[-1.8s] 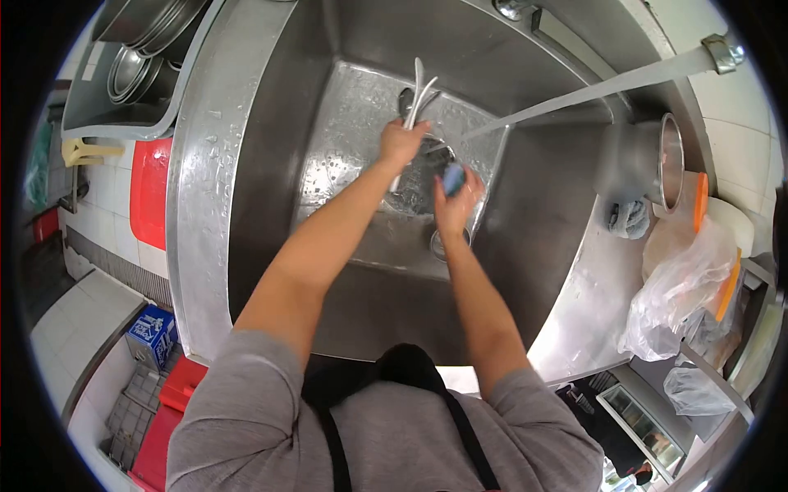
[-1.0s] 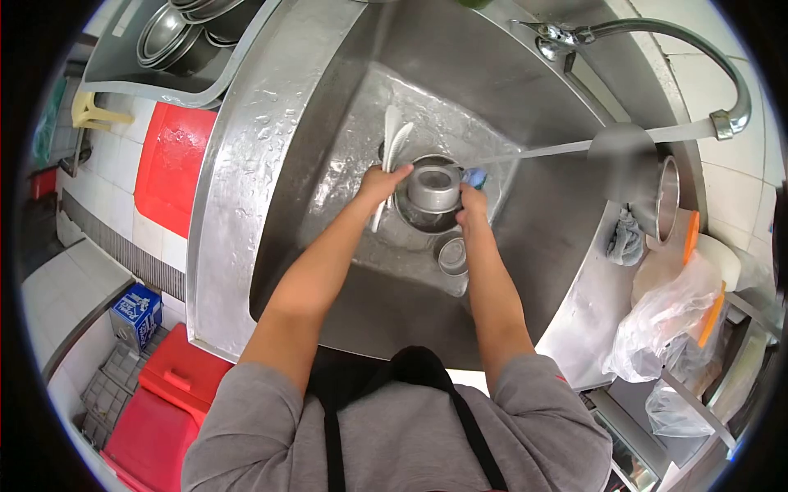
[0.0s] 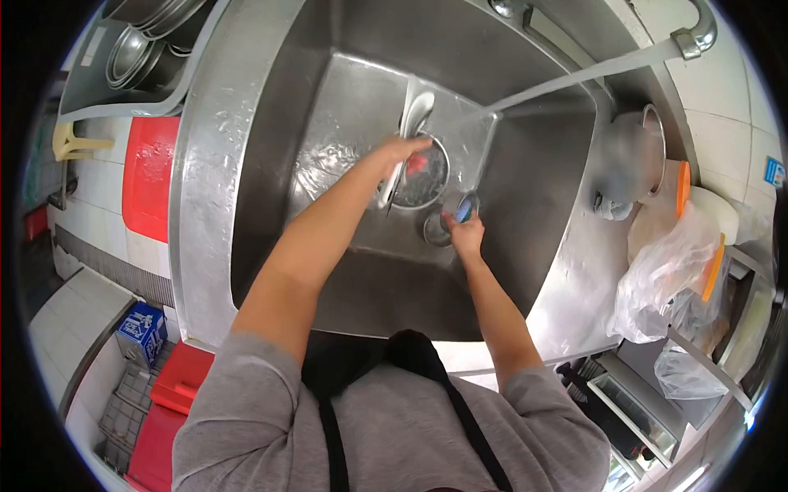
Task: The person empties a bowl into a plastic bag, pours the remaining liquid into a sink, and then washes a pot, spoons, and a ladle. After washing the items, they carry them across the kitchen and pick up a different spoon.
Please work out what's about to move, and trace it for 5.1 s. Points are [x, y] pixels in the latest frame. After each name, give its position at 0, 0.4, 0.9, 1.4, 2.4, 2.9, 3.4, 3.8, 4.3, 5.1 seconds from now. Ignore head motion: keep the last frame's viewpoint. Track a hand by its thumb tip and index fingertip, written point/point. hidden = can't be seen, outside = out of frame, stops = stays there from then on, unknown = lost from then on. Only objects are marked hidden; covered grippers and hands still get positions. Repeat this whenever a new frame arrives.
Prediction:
bunch of white rice paddles and metal spoon: [408, 135] [409, 104] [328, 143] [359, 162] [418, 112] [429, 94] [351, 94] [315, 133] stops
blue and green sponge: [465, 209] [438, 190] hidden hidden [501, 141] [508, 112] [427, 163] [405, 177] [382, 192] [449, 126]
stainless steel pot: [415, 172] [415, 172] [407, 177] [412, 183] [411, 188] [411, 188] [411, 188] [404, 185] [392, 193] [388, 209]
small mesh sieve with pink handle: [419, 164] [422, 131] [343, 156] [382, 156] [455, 127] [460, 119] [386, 118] [351, 147] stops
left hand: [434, 146]/[428, 156] [432, 114]/[425, 120] [345, 143]/[346, 145] [375, 165]/[372, 168] [442, 115]/[438, 118] [447, 107]/[438, 104] [374, 107]/[365, 107] [337, 132]/[335, 136] [338, 138]/[335, 142] [341, 139]/[339, 143]
right hand: [444, 215]/[457, 209] [429, 197]/[447, 178] [383, 178]/[394, 173] [393, 182]/[396, 172] [503, 130]/[509, 117] [483, 107]/[500, 108] [417, 145]/[437, 142] [381, 186]/[395, 174] [378, 182]/[388, 178] [435, 123]/[444, 115]

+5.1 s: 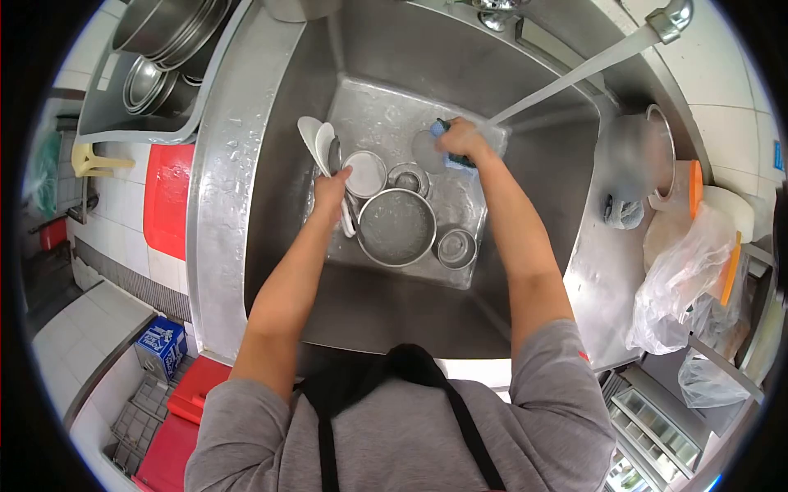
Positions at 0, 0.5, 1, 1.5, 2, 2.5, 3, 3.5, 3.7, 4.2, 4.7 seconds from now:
bunch of white rice paddles and metal spoon: [327, 162] [370, 152] [451, 132] [482, 129] [295, 172] [270, 201] [278, 194] [396, 184] [394, 182] [407, 188] [407, 188]
blue and green sponge: [453, 145] [430, 198] [480, 191] [429, 206] [451, 132] [481, 126] [456, 189] [454, 145] [459, 153] [440, 126] hidden
stainless steel pot: [396, 228] [396, 228] [396, 228] [394, 214] [452, 104] [472, 85] [409, 176] stops
small mesh sieve with pink handle: [364, 173] [415, 155] [469, 146] [407, 159] [335, 179] [323, 204] [321, 206] [408, 209] [415, 193] [425, 193] hidden
left hand: [349, 163]/[348, 167] [389, 140]/[397, 144] [465, 141]/[456, 134] [448, 118]/[452, 108] [326, 176]/[317, 166] [311, 197]/[301, 178] [311, 206]/[305, 189] [403, 197]/[399, 195] [405, 190]/[400, 189] [465, 91]/[466, 103] [492, 113]/[485, 135]
right hand: [439, 143]/[448, 135] [435, 192]/[428, 175] [478, 155]/[483, 162] [429, 196]/[432, 186] [464, 122]/[458, 118] [496, 119]/[491, 114] [445, 173]/[471, 163] [438, 147]/[438, 124] [444, 154]/[440, 127] [432, 141]/[454, 106] [450, 154]/[460, 146]

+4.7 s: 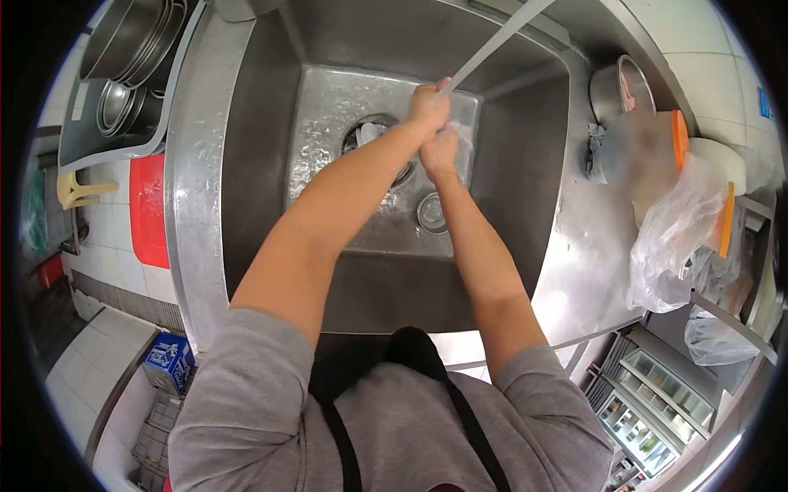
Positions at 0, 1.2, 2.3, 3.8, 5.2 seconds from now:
bunch of white rice paddles and metal spoon: [371, 135] [371, 135] [371, 135] [368, 170] [429, 134]
blue and green sponge: hidden [237, 101] hidden hidden outside
stainless steel pot: [377, 150] [377, 150] [377, 150] [386, 152] [454, 47]
small metal cup: [432, 213] [391, 146] [390, 148] [387, 141] hidden
left hand: [453, 79]/[448, 101] [211, 79]/[200, 41] [339, 177]/[337, 183] [349, 153]/[344, 135] [439, 52]/[421, 33]
right hand: [415, 125]/[426, 116] [391, 140]/[400, 129] [380, 118]/[385, 126] [413, 163]/[414, 167] [431, 56]/[425, 45]

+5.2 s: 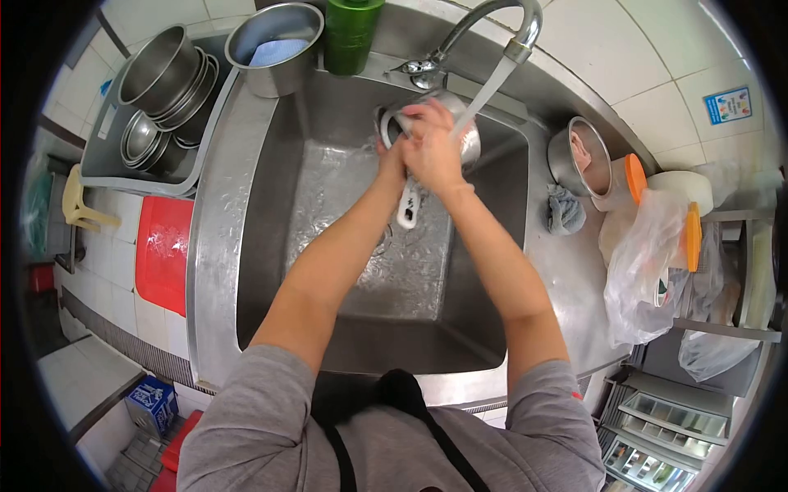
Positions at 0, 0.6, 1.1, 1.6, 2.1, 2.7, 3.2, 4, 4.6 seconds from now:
bunch of white rice paddles and metal spoon: [409, 200] [389, 239] [445, 180] [500, 200] [451, 205] [419, 226] [402, 198] [409, 202] [403, 213]
stainless steel pot: [431, 133] [412, 217] [447, 167] [487, 173] [445, 179] [407, 199] [383, 188] [385, 189] [380, 204]
small metal cup: hidden [424, 211] [476, 172] [523, 174] [468, 175] [403, 186] [382, 174] [386, 174] [380, 189]
left hand: [420, 137]/[406, 120] [448, 178]/[438, 172] [418, 171]/[447, 172] [499, 120]/[496, 118] [414, 115]/[425, 135] [377, 224]/[359, 191] [363, 211]/[353, 191] [362, 211]/[360, 199] [362, 224]/[352, 205]
right hand: [411, 143]/[408, 134] [452, 234]/[459, 222] [483, 210]/[487, 206] [514, 218]/[515, 225] [489, 217]/[502, 224] [503, 193]/[490, 182] [467, 146]/[467, 141] [449, 250]/[445, 250] [438, 249]/[434, 250]

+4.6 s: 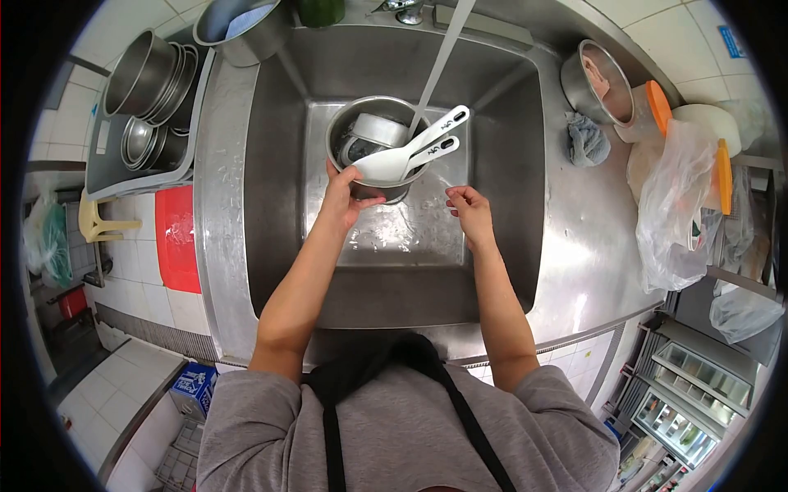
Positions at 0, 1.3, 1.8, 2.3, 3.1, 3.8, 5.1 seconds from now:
bunch of white rice paddles and metal spoon: [406, 153] [399, 169] [399, 179] [348, 250] [315, 284] [342, 268] [562, 462]
stainless steel pot: [378, 146] [371, 165] [374, 173] [314, 239] [290, 289] [321, 272] [570, 457]
small metal cup: [378, 132] [370, 151] [374, 157] [315, 220] [279, 260] [319, 240] [577, 456]
metal drain strainer: [386, 185] [386, 185] [386, 185] [386, 185] [398, 188] [458, 252] [521, 491]
chrome faucet lever: [394, 5] [394, 5] [394, 5] outside outside [434, 6] hidden
left hand: [362, 170]/[352, 153] [357, 184]/[329, 173] [355, 192]/[329, 178] [290, 286]/[291, 267] [280, 346]/[284, 316] [284, 336]/[288, 284] [567, 460]/[564, 452]
right hand: [451, 188]/[448, 190] [447, 189]/[444, 191] [406, 70]/[406, 71] outside [399, 210]/[394, 200] [438, 214]/[437, 206] [507, 491]/[506, 490]

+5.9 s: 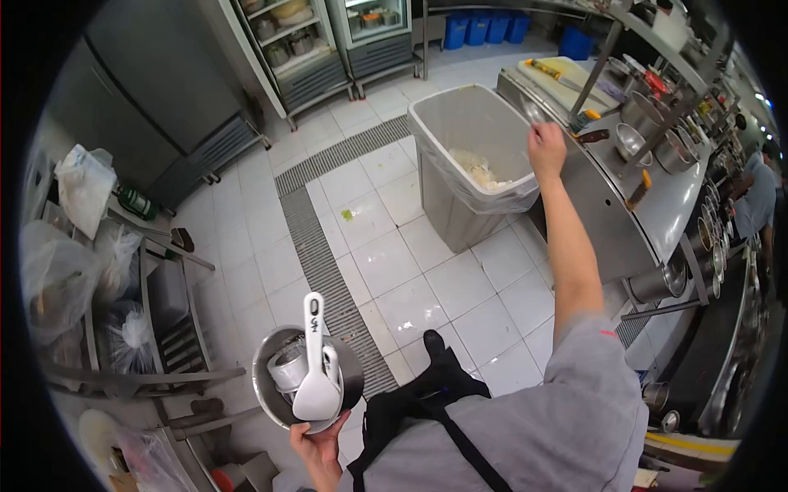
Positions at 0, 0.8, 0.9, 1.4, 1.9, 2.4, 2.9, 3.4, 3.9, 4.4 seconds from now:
bunch of white rice paddles and metal spoon: [316, 369] [285, 370] [285, 384] outside outside outside outside [311, 459] [269, 283] [274, 149]
stainless steel pot: [307, 378] [275, 385] [278, 400] outside outside outside outside [303, 439] [255, 274] [263, 150]
small metal cup: [291, 365] [265, 381] [268, 396] outside outside outside outside [311, 436] [255, 261] [263, 143]
metal drain strainer: [537, 130] [425, 147] [370, 168] [224, 471] outside outside hidden hidden hidden hidden
left hand: [306, 422]/[310, 394] [297, 421]/[292, 397] [302, 440]/[294, 416] outside outside outside outside [255, 413]/[277, 405] [234, 295]/[250, 286] [246, 165]/[257, 165]
right hand: [533, 132]/[536, 129] [426, 155]/[424, 153] [376, 177]/[373, 175] [221, 445]/[218, 444] outside outside unknown

